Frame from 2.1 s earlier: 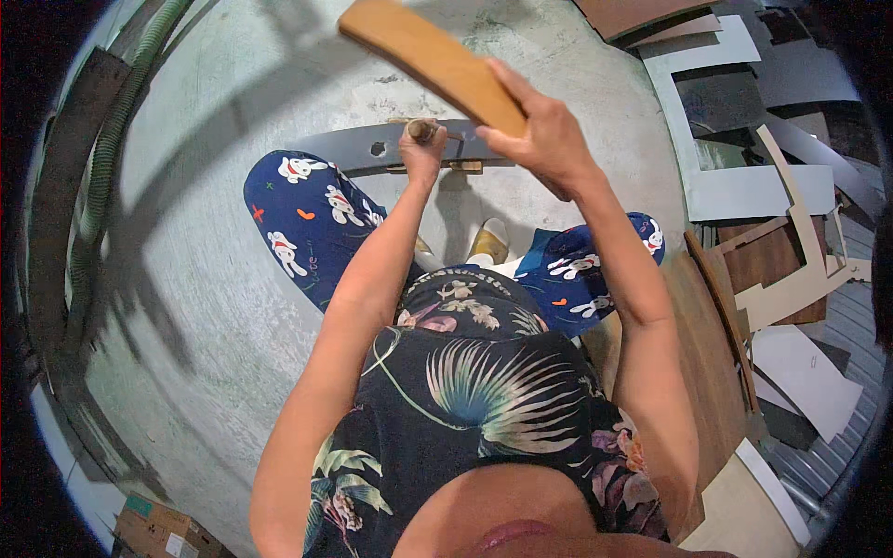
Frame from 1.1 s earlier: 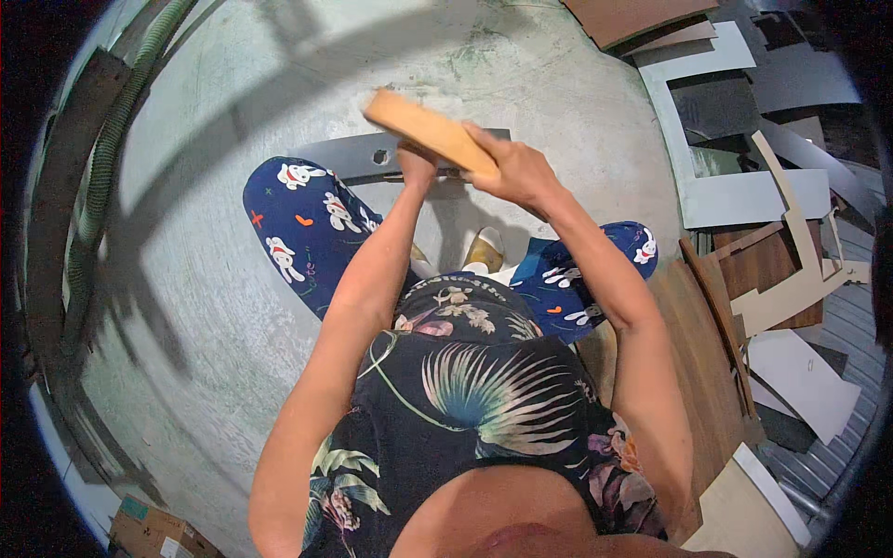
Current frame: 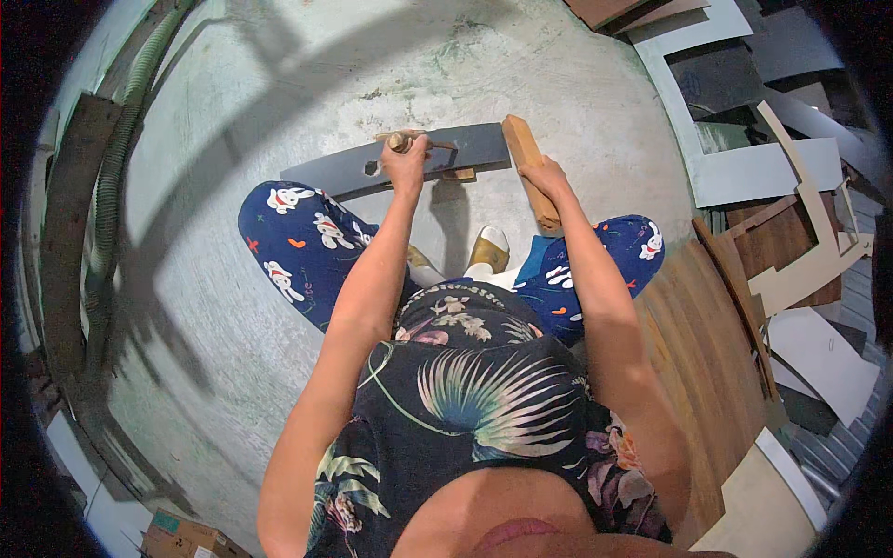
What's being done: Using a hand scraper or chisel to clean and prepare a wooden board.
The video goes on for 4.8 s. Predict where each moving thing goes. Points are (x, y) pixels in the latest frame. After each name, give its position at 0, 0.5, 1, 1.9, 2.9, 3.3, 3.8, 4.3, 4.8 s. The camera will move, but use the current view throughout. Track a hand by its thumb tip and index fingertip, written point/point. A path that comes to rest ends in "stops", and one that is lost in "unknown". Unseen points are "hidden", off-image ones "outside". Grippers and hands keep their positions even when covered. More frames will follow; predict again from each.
long wooden block: (532, 173) (532, 176) (527, 168) (474, 152) stops
wooden-handled chisel: (405, 145) (411, 144) (408, 150) (430, 161) (428, 154) stops
left hand: (422, 137)/(414, 133) (428, 139)/(419, 135) (429, 142)/(419, 139) (452, 153)/(436, 145) (446, 147)/(432, 140) stops
right hand: (519, 168)/(531, 163) (519, 173)/(530, 167) (517, 164)/(527, 157) (460, 164)/(482, 139) (463, 166)/(483, 139) unknown

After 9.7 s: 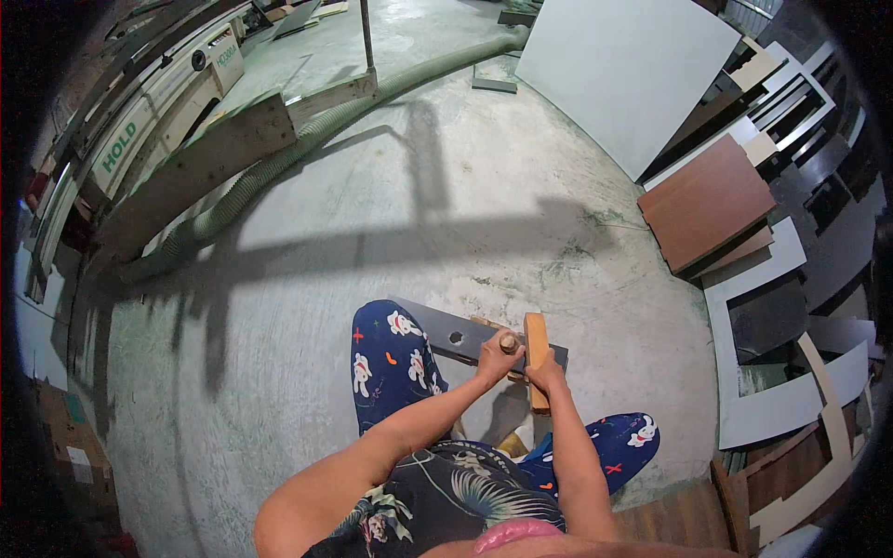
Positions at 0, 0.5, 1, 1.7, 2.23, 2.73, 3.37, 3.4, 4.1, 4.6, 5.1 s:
long wooden block: (537, 360) (536, 360) (537, 358) (558, 363) (570, 391) (557, 396) (555, 393) (554, 392) (608, 375) (572, 396) (576, 396)
wooden-handled chisel: (507, 346) (506, 346) (508, 346) (494, 334) (501, 330) (498, 336) (507, 343) (508, 345) (541, 378) (534, 363) (540, 370)
left hand: (522, 346)/(514, 337) (522, 346)/(513, 337) (524, 347)/(515, 338) (510, 335)/(506, 329) (512, 336)/(508, 328) (515, 340)/(501, 333) (518, 352)/(519, 339) (518, 353)/(520, 340) (546, 397)/(556, 379) (546, 379)/(549, 363) (549, 388)/(554, 370)
right hand: (527, 371)/(552, 348) (527, 371)/(549, 352) (527, 369)/(548, 353) (549, 367)/(564, 356) (559, 390)/(570, 383) (547, 397)/(563, 388) (542, 393)/(561, 386) (542, 393)/(560, 385) (573, 400)/(606, 386) (546, 415)/(564, 406) (550, 415)/(565, 407)

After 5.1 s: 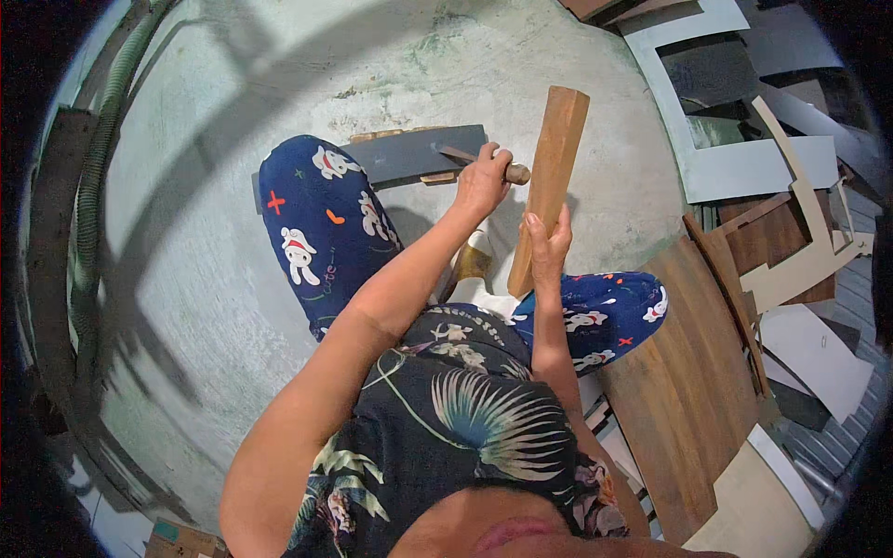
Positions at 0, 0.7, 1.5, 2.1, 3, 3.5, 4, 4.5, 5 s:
long wooden block: (550, 186) (559, 186) (531, 187) (563, 181) (580, 177) (562, 177) (541, 177) (528, 180) (515, 195)
wooden-handled chisel: (487, 165) (488, 156) (486, 154) (492, 153) (486, 149) (486, 147) (410, 116) (418, 119) (418, 116)
left hand: (505, 182)/(506, 160) (506, 171)/(508, 149) (506, 168)/(508, 149) (509, 168)/(509, 146) (504, 162)/(505, 141) (501, 161)/(503, 137) (428, 109)/(416, 100) (437, 117)/(423, 106) (439, 119)/(422, 106)
right hand: (529, 217)/(539, 201) (539, 214)/(564, 190) (517, 215)/(550, 189) (539, 205)/(557, 187) (547, 208)/(571, 189) (542, 202)/(556, 185) (530, 192)/(536, 183) (519, 193)/(524, 185) (508, 193)/(519, 187)

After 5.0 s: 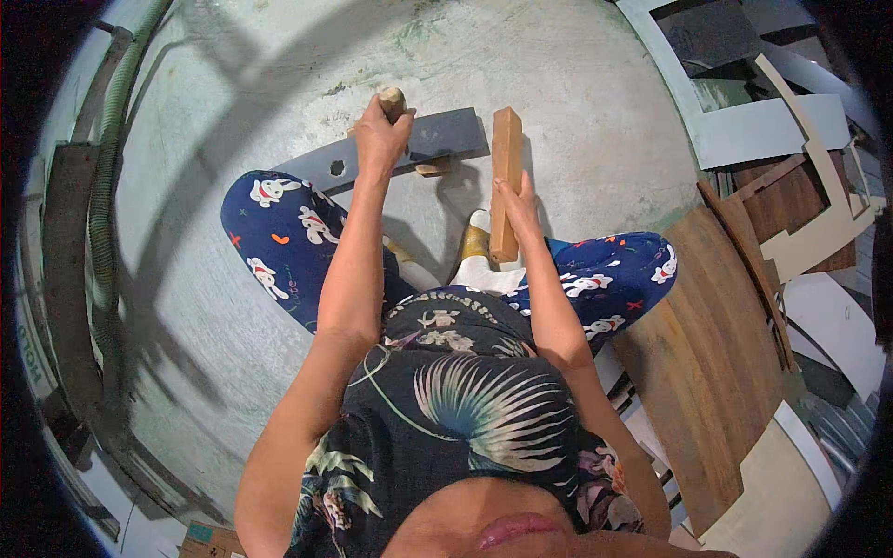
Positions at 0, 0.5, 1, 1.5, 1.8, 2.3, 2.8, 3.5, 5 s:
long wooden block: (507, 181) (498, 188) (498, 198) (506, 198) (510, 215) (504, 214) (501, 211) (563, 159) (522, 166)
wooden-handled chisel: (389, 112) (393, 118) (393, 118) (464, 137) (477, 155) (473, 153) (468, 145) (467, 143) (318, 79)
left hand: (410, 112)/(393, 101) (410, 120)/(392, 110) (412, 121)/(393, 106) (475, 148)/(475, 125) (490, 166)/(489, 149) (494, 163)/(494, 149) (490, 155)/(487, 136) (489, 149)/(486, 133) (336, 69)/(315, 69)
right hand: (497, 180)/(511, 172) (488, 185)/(505, 175) (487, 192)/(502, 184) (497, 197)/(503, 190) (497, 200)/(501, 199) (497, 201)/(499, 193) (491, 202)/(497, 192) (540, 183)/(579, 162) (518, 175)/(518, 167)

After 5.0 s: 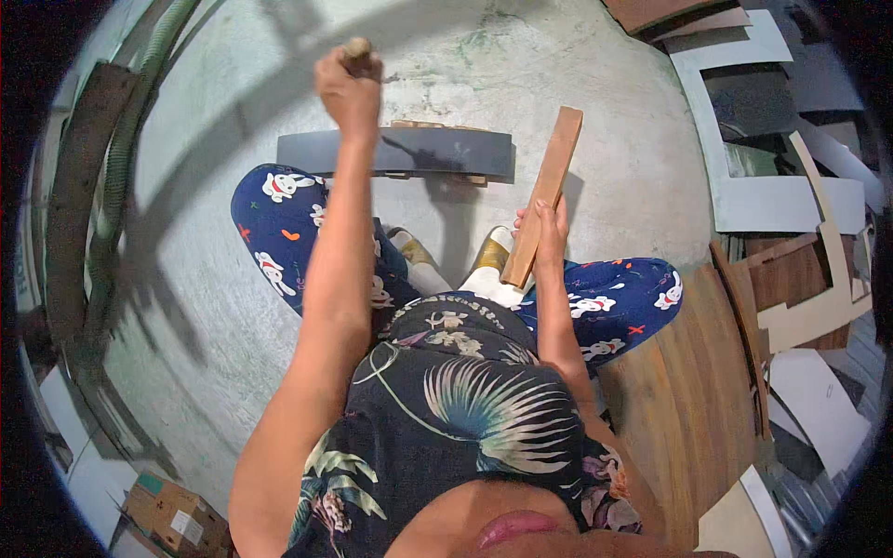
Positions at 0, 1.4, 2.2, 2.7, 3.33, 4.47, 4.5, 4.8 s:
long wooden block: (546, 193) (529, 214) (529, 198) (550, 186) (669, 148) (684, 141) (685, 141) (678, 135)
wooden-handled chisel: (357, 64) (305, 130) (353, 77) (507, 102) (533, 98) (542, 128) (541, 130) (496, 150)
left hand: (377, 57)/(355, 52) (318, 132)/(308, 122) (368, 72)/(351, 67) (524, 122)/(521, 99) (546, 113)/(540, 93) (551, 147)/(554, 121) (547, 147)/(550, 122) (505, 169)/(503, 145)
right hand: (540, 201)/(542, 192) (527, 197)/(527, 205) (523, 188)/(530, 190) (543, 190)/(548, 184) (608, 202)/(651, 175) (674, 147)/(666, 133) (675, 146)/(665, 132) (670, 144)/(659, 122)

